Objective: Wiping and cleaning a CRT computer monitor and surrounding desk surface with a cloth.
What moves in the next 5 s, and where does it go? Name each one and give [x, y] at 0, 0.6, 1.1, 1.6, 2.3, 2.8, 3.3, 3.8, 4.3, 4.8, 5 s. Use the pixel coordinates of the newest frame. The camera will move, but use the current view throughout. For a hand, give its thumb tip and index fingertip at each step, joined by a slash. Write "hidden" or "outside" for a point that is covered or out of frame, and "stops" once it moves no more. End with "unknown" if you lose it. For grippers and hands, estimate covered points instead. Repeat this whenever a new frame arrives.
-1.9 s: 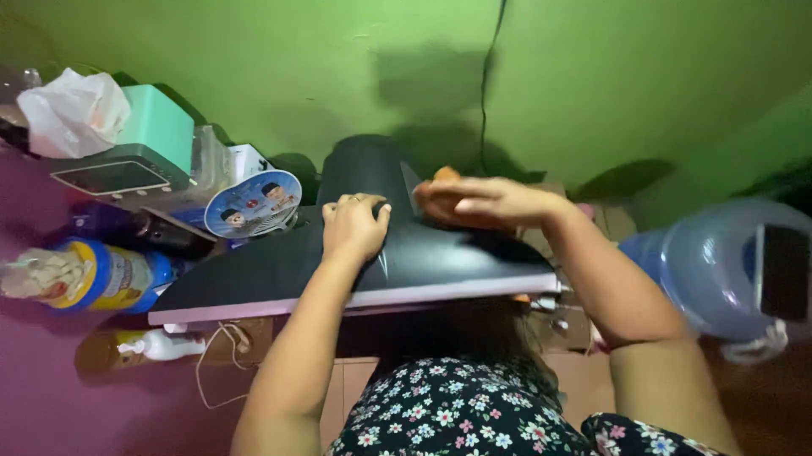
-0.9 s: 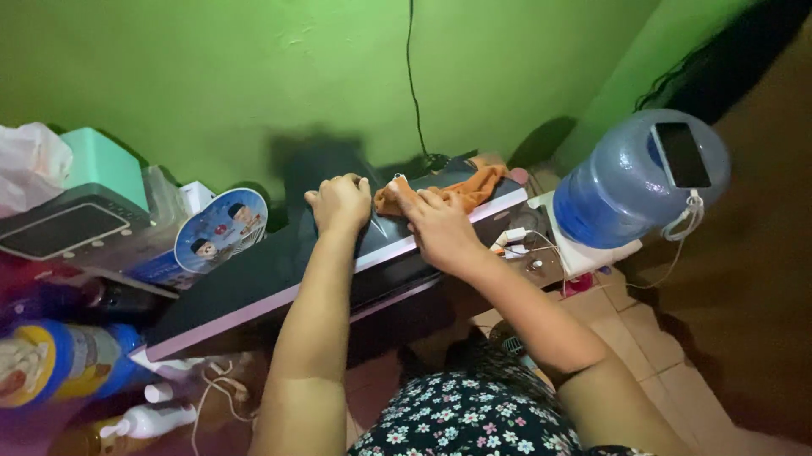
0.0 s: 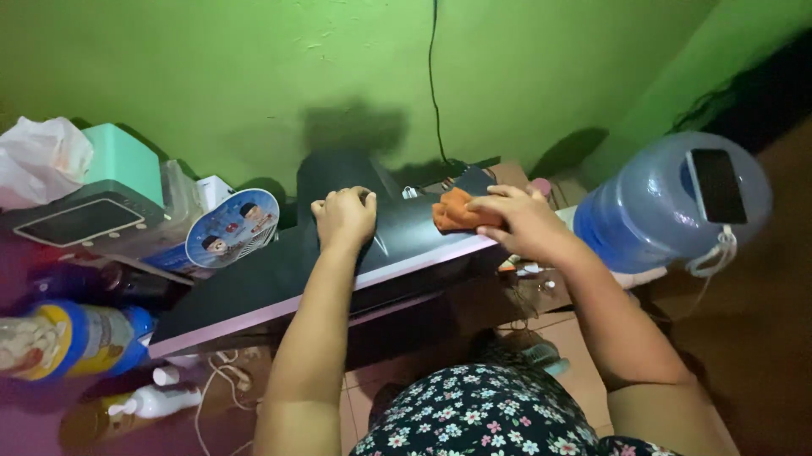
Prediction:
orange cloth: [462, 212] [465, 221] [443, 214] [370, 201] [368, 173] [393, 213] [407, 240] [391, 209] [399, 219] [395, 216] [383, 214]
right hand: [479, 233]/[474, 204] [494, 218]/[471, 211] [467, 221]/[459, 220] [383, 216]/[371, 197] [380, 193]/[373, 180] [404, 234]/[395, 222] [422, 254]/[413, 249] [396, 229]/[393, 211] [402, 235]/[402, 228] [407, 228]/[398, 225] [417, 230]/[399, 221]

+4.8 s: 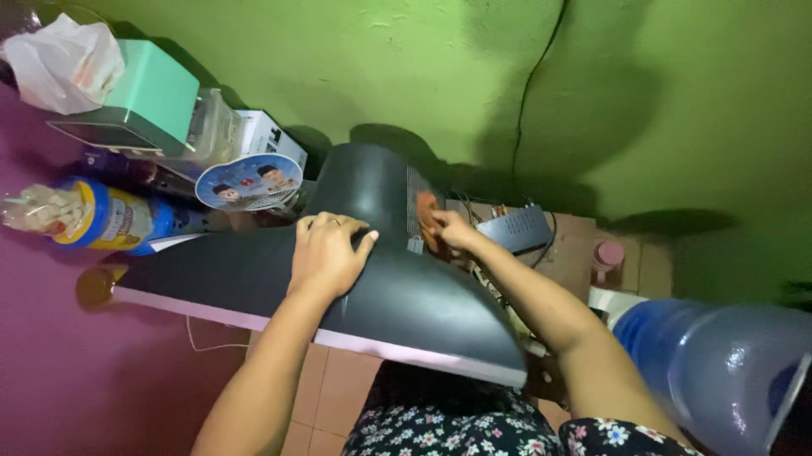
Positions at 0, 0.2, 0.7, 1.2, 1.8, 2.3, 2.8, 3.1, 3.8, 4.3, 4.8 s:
orange cloth: [428, 215] [410, 216] [394, 197] [420, 215] [447, 247] [452, 252] [456, 252] [465, 257] [451, 253] [480, 279] [513, 289]
left hand: [375, 238]/[365, 230] [377, 234]/[365, 226] [376, 234]/[367, 230] [377, 234]/[369, 227] [374, 231]/[369, 226] [374, 231]/[366, 224] [379, 233]/[377, 221] [458, 272]/[457, 255] [454, 272]/[456, 259] stops
right hand: [433, 233]/[426, 225] [435, 248]/[422, 230] [418, 216]/[401, 200] [436, 243]/[428, 232] [465, 263]/[454, 259] [479, 274]/[464, 264] [485, 278]/[468, 266] [487, 275]/[473, 258] [469, 273]/[462, 256] [492, 308]/[486, 293] [530, 315]/[512, 305]

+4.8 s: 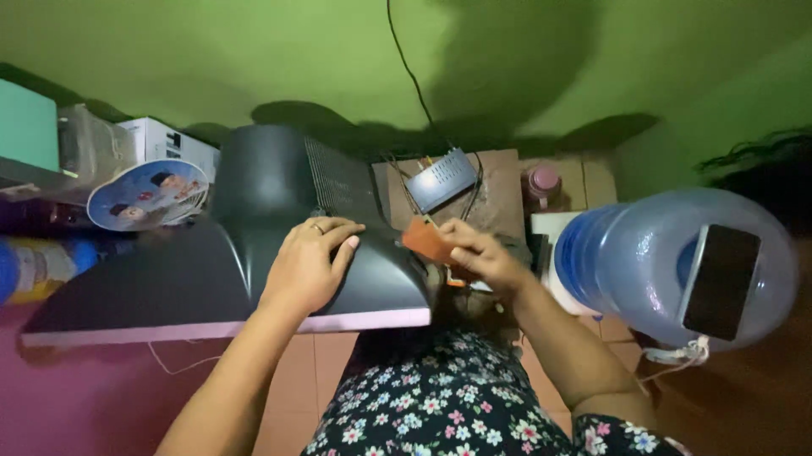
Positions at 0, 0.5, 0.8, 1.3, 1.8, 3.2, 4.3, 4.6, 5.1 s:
orange cloth: [428, 241] [429, 261] [393, 218] [404, 224] [401, 231] [384, 220] [382, 221] [424, 234] [428, 236]
right hand: [448, 261]/[432, 256] [445, 291]/[439, 279] [409, 234]/[404, 221] [421, 243]/[411, 230] [424, 254]/[416, 233] [382, 226]/[378, 224] [396, 231]/[390, 227] [423, 242]/[421, 239] [429, 246]/[425, 243]

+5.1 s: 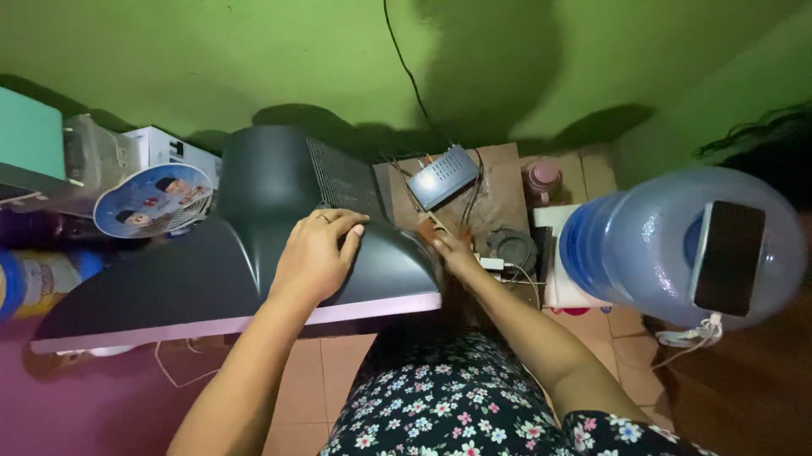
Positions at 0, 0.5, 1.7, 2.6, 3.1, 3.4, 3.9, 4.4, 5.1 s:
orange cloth: [433, 233] [417, 223] [409, 212] [436, 228] [416, 210] [439, 230] [439, 228] [423, 215] [419, 219]
right hand: [434, 242]/[430, 240] [435, 248]/[434, 236] [432, 242]/[429, 222] [438, 245]/[433, 237] [425, 229]/[423, 219] [446, 261]/[438, 249] [442, 242]/[450, 237] [429, 230]/[435, 221] [424, 229]/[424, 220]

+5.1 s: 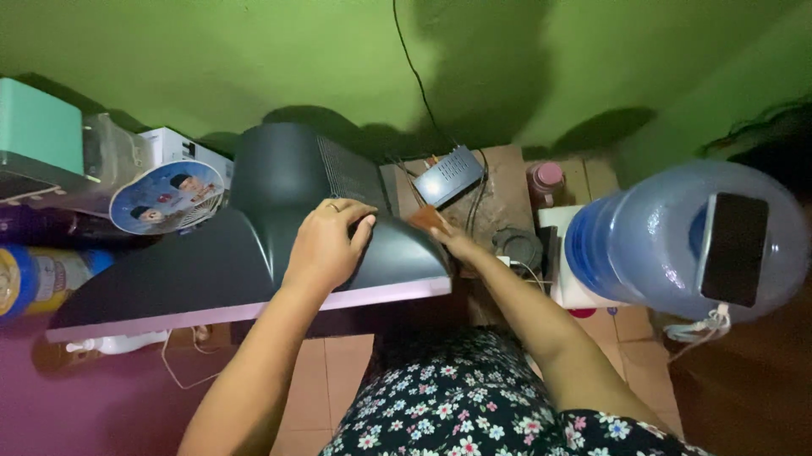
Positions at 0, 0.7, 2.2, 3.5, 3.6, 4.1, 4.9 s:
orange cloth: [426, 220] [408, 215] [349, 161] [391, 163] [387, 172] [344, 157] [334, 141]
right hand: [431, 230]/[431, 221] [416, 222]/[414, 218] [353, 185]/[349, 166] [391, 181]/[385, 171] [390, 195]/[390, 187] [361, 187]/[353, 185] [365, 154]/[340, 136]

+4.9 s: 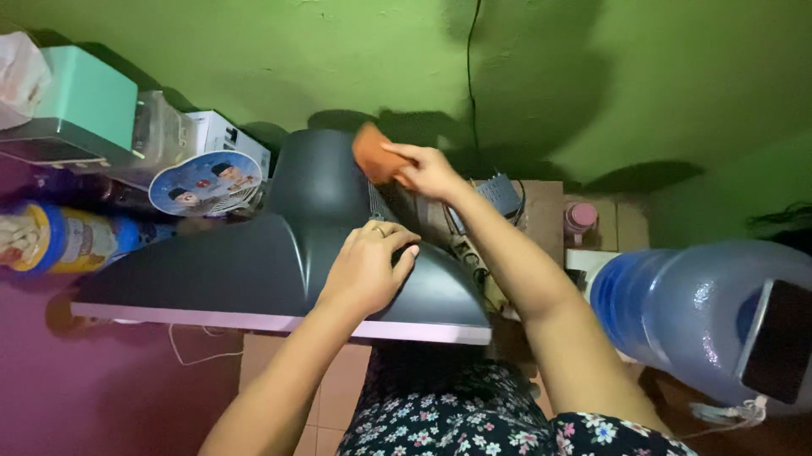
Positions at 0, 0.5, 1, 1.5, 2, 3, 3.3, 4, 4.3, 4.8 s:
orange cloth: [376, 153] [399, 201] [325, 144] [328, 158] [334, 188] [294, 182] [227, 255] [257, 271] [238, 256] [260, 237]
left hand: [415, 251]/[414, 241] [416, 251]/[416, 240] [419, 251]/[414, 240] [419, 253]/[412, 244] [408, 246]/[407, 238] [163, 261]/[161, 250] [164, 258]/[167, 249] [170, 257]/[166, 234] [170, 256]/[170, 237] [155, 257]/[157, 243]
right hand: [403, 171]/[382, 149] [417, 202]/[388, 197] [345, 165]/[330, 140] [355, 167]/[334, 151] [355, 182]/[348, 178] [307, 190]/[311, 176] [248, 302]/[225, 285] [256, 306]/[250, 272] [233, 293]/[212, 266] [235, 271]/[225, 242]

